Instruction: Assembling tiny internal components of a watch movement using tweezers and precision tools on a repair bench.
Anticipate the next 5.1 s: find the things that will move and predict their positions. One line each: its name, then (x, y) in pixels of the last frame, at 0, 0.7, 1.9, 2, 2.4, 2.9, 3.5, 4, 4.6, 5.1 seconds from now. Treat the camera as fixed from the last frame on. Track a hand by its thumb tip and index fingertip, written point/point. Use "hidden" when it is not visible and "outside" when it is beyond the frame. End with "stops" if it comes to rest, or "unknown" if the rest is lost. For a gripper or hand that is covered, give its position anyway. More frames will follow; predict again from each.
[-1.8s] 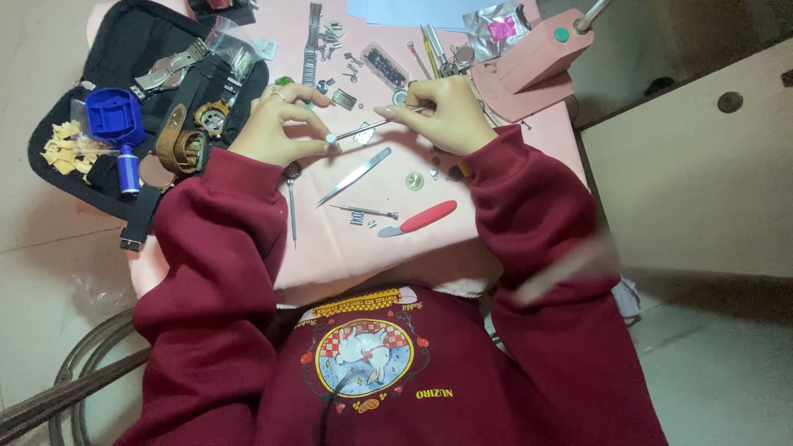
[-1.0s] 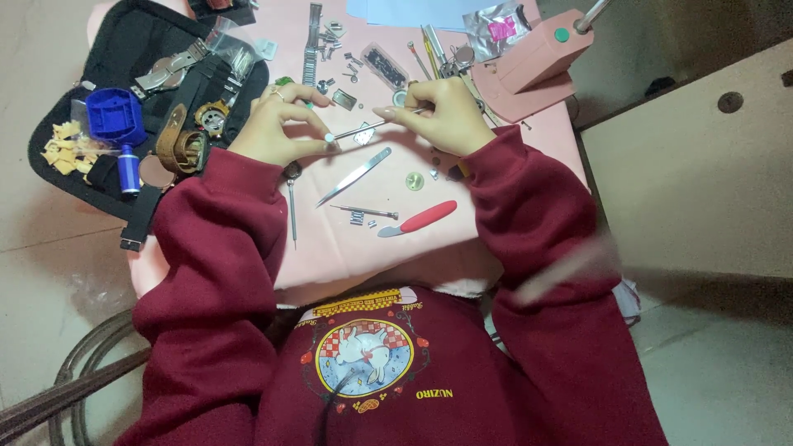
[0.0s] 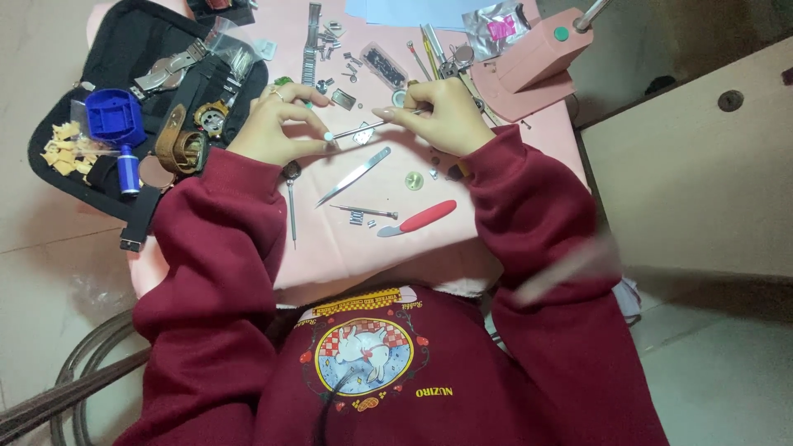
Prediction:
left hand: (336, 149)/(324, 145) (334, 150)/(329, 142) (335, 148)/(323, 146) (335, 149)/(327, 145) (335, 148)/(327, 146) (336, 149)/(321, 143) (338, 148)/(328, 144) (324, 140)/(321, 131) (304, 106)/(305, 96) (306, 101)/(308, 93)
right hand: (378, 113)/(420, 125) (378, 113)/(422, 124) (377, 111)/(422, 124) (376, 115)/(418, 126) (378, 113)/(421, 125) (380, 105)/(411, 114) (381, 109)/(415, 110) (382, 106)/(414, 109) (378, 110)/(405, 110) (377, 105)/(403, 110)

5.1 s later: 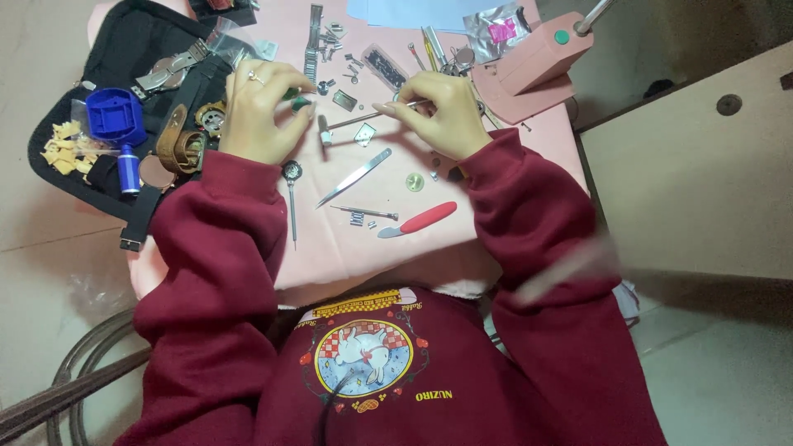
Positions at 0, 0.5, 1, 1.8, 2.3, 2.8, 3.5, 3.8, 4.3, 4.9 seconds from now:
left hand: (308, 102)/(309, 94) (324, 115)/(321, 103) (327, 118)/(326, 106) (328, 119)/(327, 105) (326, 117)/(323, 105) (311, 92)/(300, 102) (337, 112)/(314, 103) (334, 106)/(318, 105) (337, 115)/(320, 112) (338, 114)/(321, 112)
right hand: (379, 107)/(404, 112) (376, 120)/(412, 122) (376, 120)/(410, 122) (376, 126)/(409, 122) (377, 125)/(410, 122) (379, 112)/(411, 117) (378, 114)/(418, 120) (380, 110)/(413, 120) (378, 118)/(414, 125) (378, 117)/(414, 124)

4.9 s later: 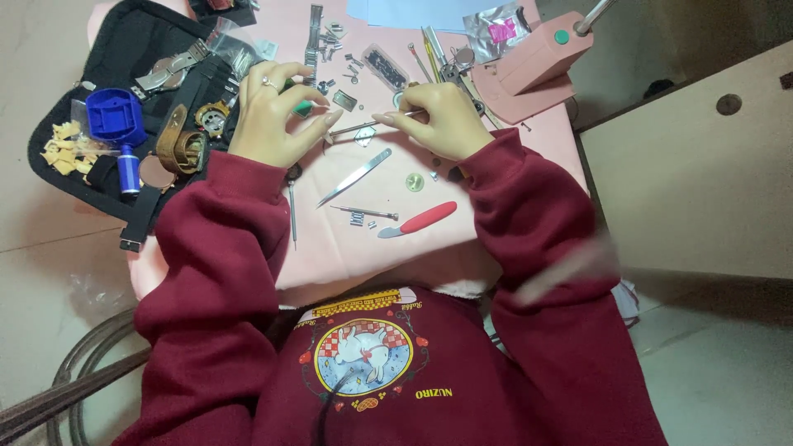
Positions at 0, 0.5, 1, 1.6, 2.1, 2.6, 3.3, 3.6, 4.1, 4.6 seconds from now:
small metal watchmaker's hammer with white tip: (367, 125) (366, 125) (366, 125) (367, 123) (367, 119) (367, 116) (366, 114) stops
left hand: (338, 114)/(320, 112) (337, 114)/(322, 111) (337, 112)/(322, 110) (345, 135)/(310, 131) (338, 120)/(308, 126) (337, 115)/(305, 126) (330, 107)/(305, 119) (330, 105)/(304, 119) (329, 102)/(310, 113) (323, 98)/(312, 111)
right hand: (378, 117)/(414, 124) (378, 118)/(412, 121) (378, 119)/(411, 121) (378, 117)/(411, 121) (380, 113)/(409, 116) (380, 112)/(407, 111) (381, 109)/(407, 108) stops

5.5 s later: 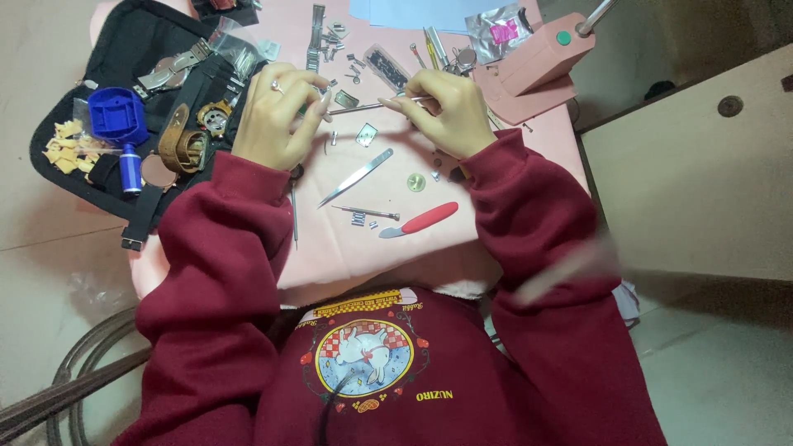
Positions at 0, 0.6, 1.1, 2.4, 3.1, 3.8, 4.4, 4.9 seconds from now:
small metal watchmaker's hammer with white tip: (367, 107) (367, 121) (367, 126) (368, 126) (365, 115) (367, 111) (360, 113) (353, 149)
left hand: (320, 100)/(316, 111) (332, 103)/(316, 121) (336, 111)/(319, 127) (339, 112)/(321, 122) (344, 124)/(330, 119) (337, 111)/(320, 124) (302, 132)/(309, 141) (300, 172)/(308, 171)
right hand: (387, 102)/(414, 102) (382, 112)/(409, 112) (381, 119)/(415, 119) (380, 118)/(415, 119) (386, 106)/(411, 111) (385, 107)/(400, 111) (421, 62)/(418, 36) unknown

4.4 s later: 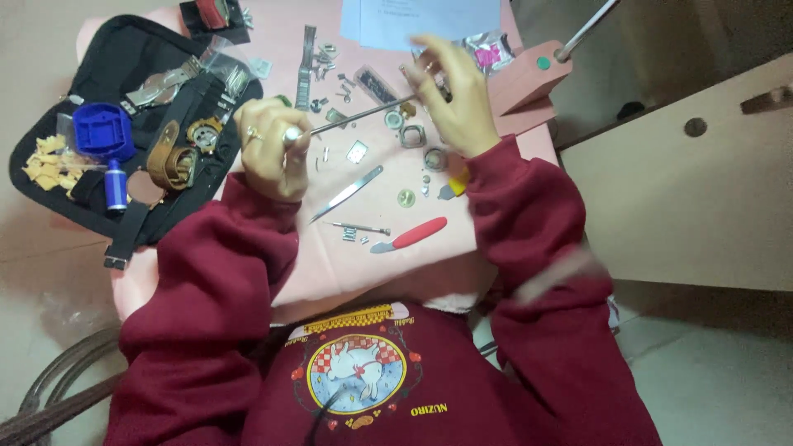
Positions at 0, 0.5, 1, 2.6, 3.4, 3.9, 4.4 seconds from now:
small metal watchmaker's hammer with white tip: (353, 119) (346, 154) (357, 199) (335, 94) (337, 110) (360, 100) (356, 118)
left hand: (295, 138)/(302, 146) (294, 178)/(301, 177) (309, 225)/(318, 220) (282, 114)/(290, 118) (286, 120)/(295, 130) (330, 116)/(311, 114) (326, 108)/(316, 107)

